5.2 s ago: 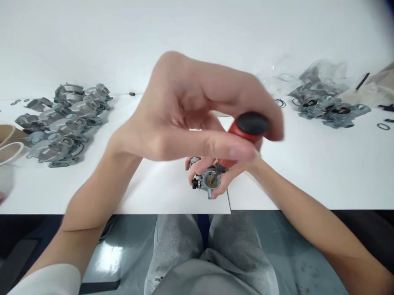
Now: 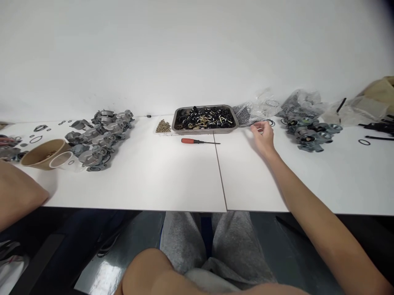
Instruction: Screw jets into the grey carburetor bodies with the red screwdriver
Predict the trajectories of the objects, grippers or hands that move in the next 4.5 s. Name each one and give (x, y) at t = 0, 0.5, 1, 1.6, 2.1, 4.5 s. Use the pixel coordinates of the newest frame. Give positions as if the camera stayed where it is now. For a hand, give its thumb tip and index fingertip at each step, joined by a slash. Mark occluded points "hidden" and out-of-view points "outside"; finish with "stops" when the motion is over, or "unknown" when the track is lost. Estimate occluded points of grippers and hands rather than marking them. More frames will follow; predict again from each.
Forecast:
grey carburetor body: (95, 159) (95, 159) (95, 159) (95, 154) (134, 154) (205, 173)
right hand: (252, 127)/(255, 125) (252, 127)/(255, 125) (252, 127)/(256, 125) (249, 128)/(251, 127) (245, 128)/(247, 125) (193, 115)/(192, 112)

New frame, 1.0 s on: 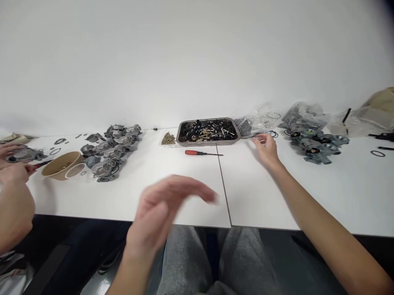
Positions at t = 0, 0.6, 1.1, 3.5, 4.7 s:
grey carburetor body: (106, 170) (105, 165) (140, 166) (207, 185) (207, 185)
left hand: (160, 197)/(200, 187) (117, 163)/(100, 160) (144, 160)/(135, 156) unknown
right hand: (253, 139)/(257, 137) (250, 140)/(252, 139) (245, 141)/(248, 137) (196, 128)/(195, 125) (196, 151)/(198, 147)

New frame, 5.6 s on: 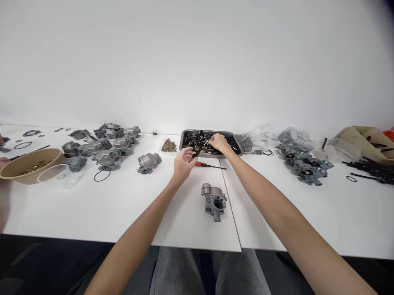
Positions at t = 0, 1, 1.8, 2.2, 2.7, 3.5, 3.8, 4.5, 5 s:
brass shaft with black lever: (195, 155) (199, 161) (195, 160) (196, 156) (194, 195) (192, 195) (192, 196) (194, 200) (201, 199)
left hand: (197, 157)/(193, 149) (203, 167)/(202, 153) (202, 161)/(200, 159) (198, 154)/(195, 157) (192, 192)/(188, 196) (189, 191)/(187, 201) (191, 191)/(188, 202) (193, 199)/(192, 208) (205, 204)/(199, 199)
right hand: (208, 143)/(210, 144) (204, 156)/(202, 158) (213, 153)/(212, 156) (209, 169)/(204, 179) (206, 178)/(200, 190) (205, 178)/(200, 190) (205, 177)/(200, 190) (206, 175)/(202, 187) (207, 177)/(204, 187)

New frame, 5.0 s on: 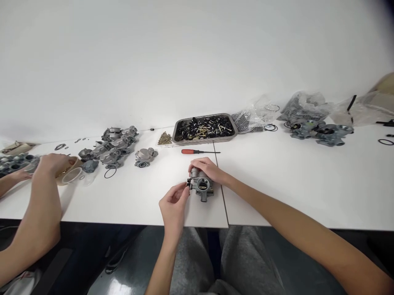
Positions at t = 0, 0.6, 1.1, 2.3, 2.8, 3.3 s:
left hand: (189, 187)/(186, 184) (190, 187)/(192, 189) (191, 188)/(191, 185) (194, 153)/(193, 153) (193, 154)/(193, 154) unknown
right hand: (191, 162)/(190, 172) (191, 163)/(191, 173) (191, 164)/(190, 173) (194, 151)/(194, 152) (180, 135)/(180, 135) (177, 136)/(179, 131)

